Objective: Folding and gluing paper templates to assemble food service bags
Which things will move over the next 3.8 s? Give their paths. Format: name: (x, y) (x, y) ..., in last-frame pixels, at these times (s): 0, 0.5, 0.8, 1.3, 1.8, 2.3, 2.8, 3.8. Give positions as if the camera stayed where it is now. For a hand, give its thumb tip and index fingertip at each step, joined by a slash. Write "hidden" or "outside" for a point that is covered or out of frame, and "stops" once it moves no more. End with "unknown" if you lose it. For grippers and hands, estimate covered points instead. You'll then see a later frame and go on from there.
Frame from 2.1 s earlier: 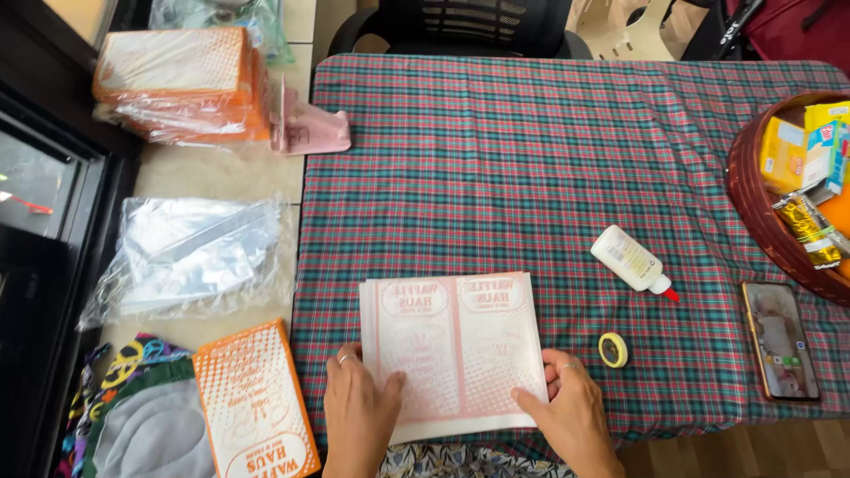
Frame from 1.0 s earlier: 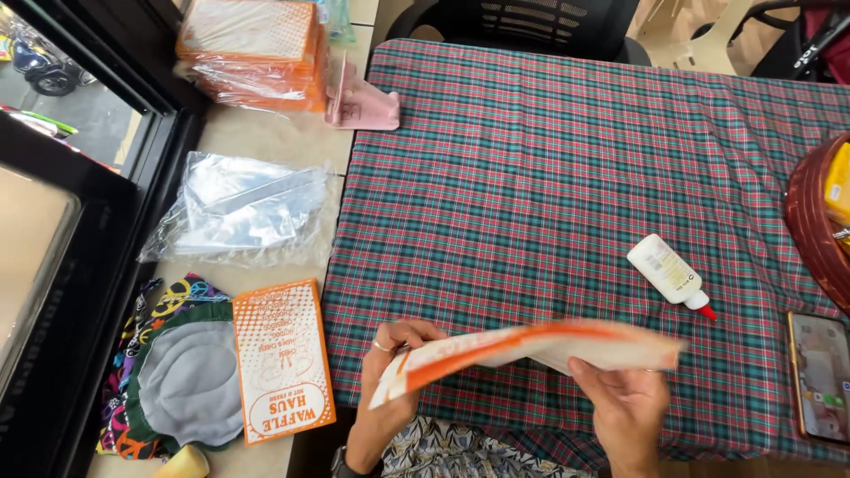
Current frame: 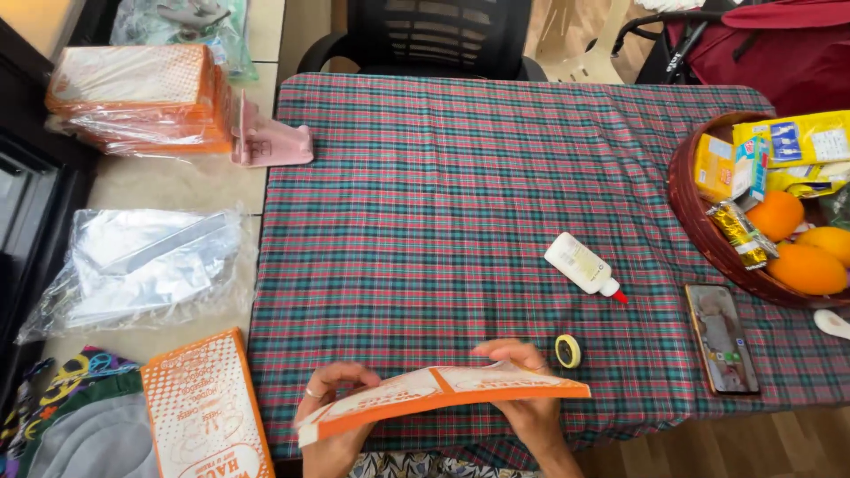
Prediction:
stack of printed paper bag templates: (445, 390) (457, 382) (463, 378) (468, 395) (481, 364) (474, 351) (484, 411) (498, 367)
left hand: (382, 398)/(364, 375) (383, 392)/(376, 379) (378, 394)/(381, 385) (387, 405)/(378, 389) (396, 402)/(387, 380) (412, 386)/(365, 414) (403, 417)/(397, 396) (409, 404)/(399, 364)
right hand: (486, 383)/(492, 357) (494, 380)/(496, 361) (499, 377)/(494, 364) (495, 394)/(503, 363) (517, 388)/(530, 361) (527, 392)/(543, 361) (514, 415)/(526, 379) (526, 400)/(538, 370)

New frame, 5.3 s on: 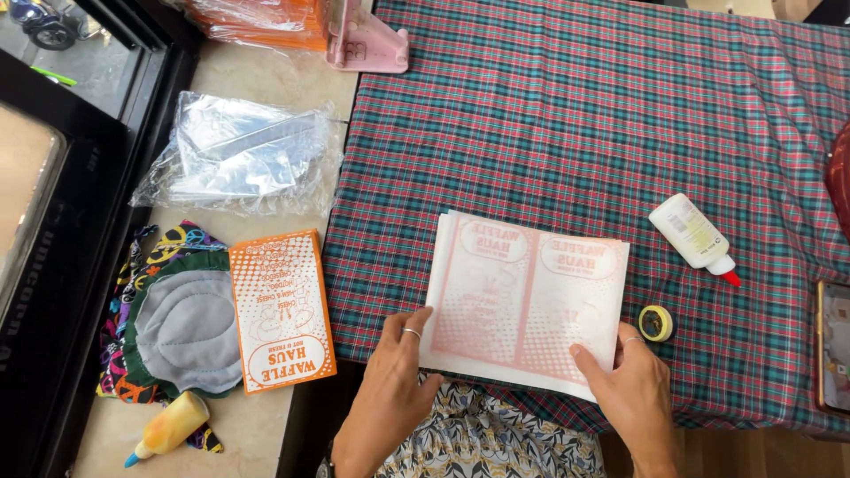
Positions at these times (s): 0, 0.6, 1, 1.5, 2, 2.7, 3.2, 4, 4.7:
left hand: (435, 375)/(430, 308) (427, 365)/(431, 329) (427, 368)/(432, 328) (430, 370)/(430, 331) (445, 370)/(437, 334) (445, 371)/(437, 337) (446, 369)/(433, 342) (443, 373)/(436, 337) (444, 370)/(434, 345)
right hand: (578, 350)/(601, 338) (574, 351)/(610, 311) (574, 398)/(626, 331) (580, 397)/(609, 347) (581, 394)/(602, 358) (527, 392)/(530, 379) (525, 383)/(527, 371) (526, 383)/(527, 366) (534, 373)/(527, 365)

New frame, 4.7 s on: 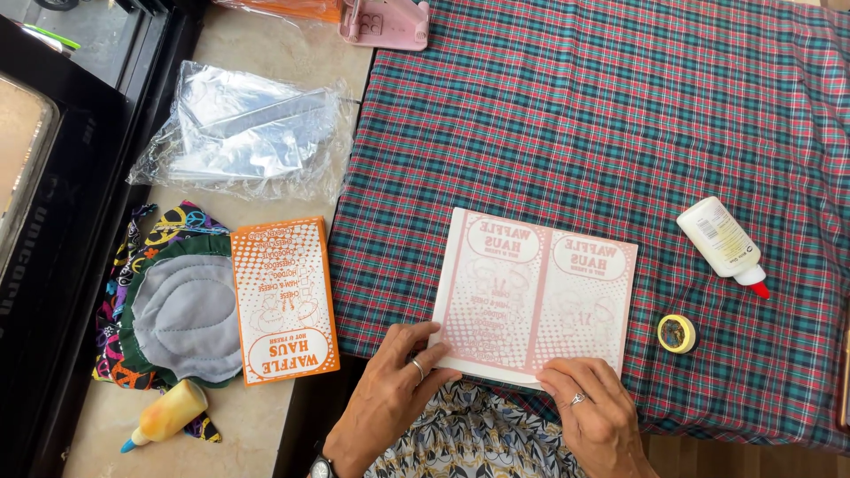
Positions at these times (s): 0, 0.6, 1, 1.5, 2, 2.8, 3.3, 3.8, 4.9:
left hand: (456, 373)/(446, 347) (452, 361)/(446, 347) (452, 368)/(447, 351) (449, 360)/(447, 355) (448, 358)/(445, 353) (449, 361)/(446, 355) (450, 366)/(446, 356) (447, 359)/(444, 345) (437, 361)/(433, 349)
right hand: (549, 380)/(541, 370) (532, 384)/(536, 375) stops

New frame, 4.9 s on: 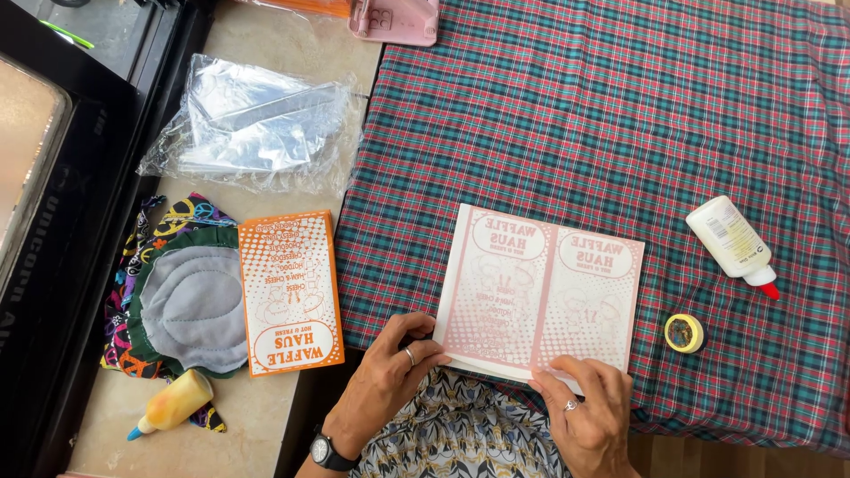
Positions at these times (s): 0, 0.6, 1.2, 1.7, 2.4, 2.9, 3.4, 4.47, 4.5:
left hand: (442, 357)/(437, 344) (449, 339)/(434, 346) (450, 339)/(433, 349) (447, 338)/(436, 340) (462, 378)/(476, 347) (491, 395)/(500, 358) (490, 400)/(509, 364) (461, 382)/(513, 363) (460, 382)/(513, 362)
right hand: (533, 380)/(537, 374) (535, 366)/(543, 364) (534, 364)/(543, 361) (532, 361)/(545, 361) (531, 360)/(544, 364) (559, 376)/(562, 371) (556, 373)/(564, 370) (592, 380)/(600, 373) (596, 381)/(602, 373)

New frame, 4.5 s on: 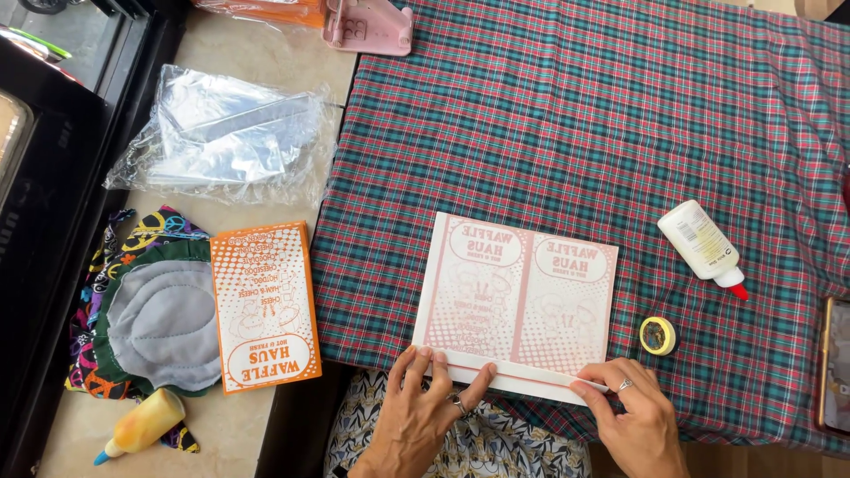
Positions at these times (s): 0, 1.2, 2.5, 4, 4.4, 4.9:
small yellow tape roll: (657, 336) (657, 336) (582, 389) (457, 363) (486, 380) (430, 361)
left hand: (440, 390)/(492, 369) (459, 385)/(489, 367) (450, 384)/(489, 367) (462, 392)/(467, 363) (497, 397)/(485, 373) (443, 367)/(429, 350)
right hand: (575, 385)/(581, 377) (635, 340)/(661, 322) (568, 403)/(582, 380) (461, 396)/(486, 341) (506, 390)/(503, 375) (507, 386)/(503, 374)

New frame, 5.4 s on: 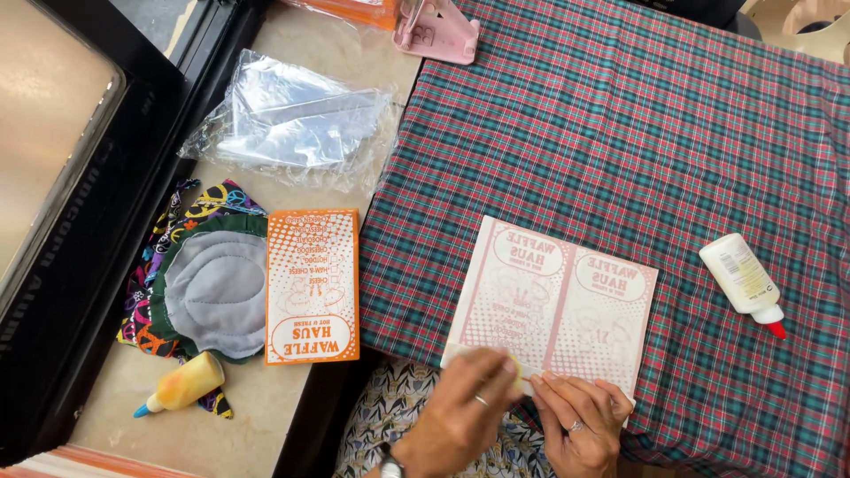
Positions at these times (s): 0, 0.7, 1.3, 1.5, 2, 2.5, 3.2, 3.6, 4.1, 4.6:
single printed paper bag template: (552, 308) (554, 315) (556, 322) (554, 316) (611, 319) (549, 314) (528, 297) stops
small yellow tape roll: (511, 376) (416, 309) stops
left hand: (520, 391)/(512, 367) (459, 363)/(460, 353) (469, 366)/(451, 373) (472, 363)/(466, 356) (487, 356)/(474, 325) (502, 417)/(534, 402) (534, 392)/(545, 375) (536, 388)/(539, 379) (563, 387)/(565, 384) (575, 381)/(555, 383)
right hand: (537, 391)/(535, 380) (529, 400)/(534, 384) (496, 386)/(507, 365) (504, 370)/(508, 363) (613, 402)/(614, 395) (611, 383)/(601, 375) (589, 402)/(593, 393) (581, 408)/(584, 398) (584, 397)/(584, 391) (597, 396)/(598, 394)

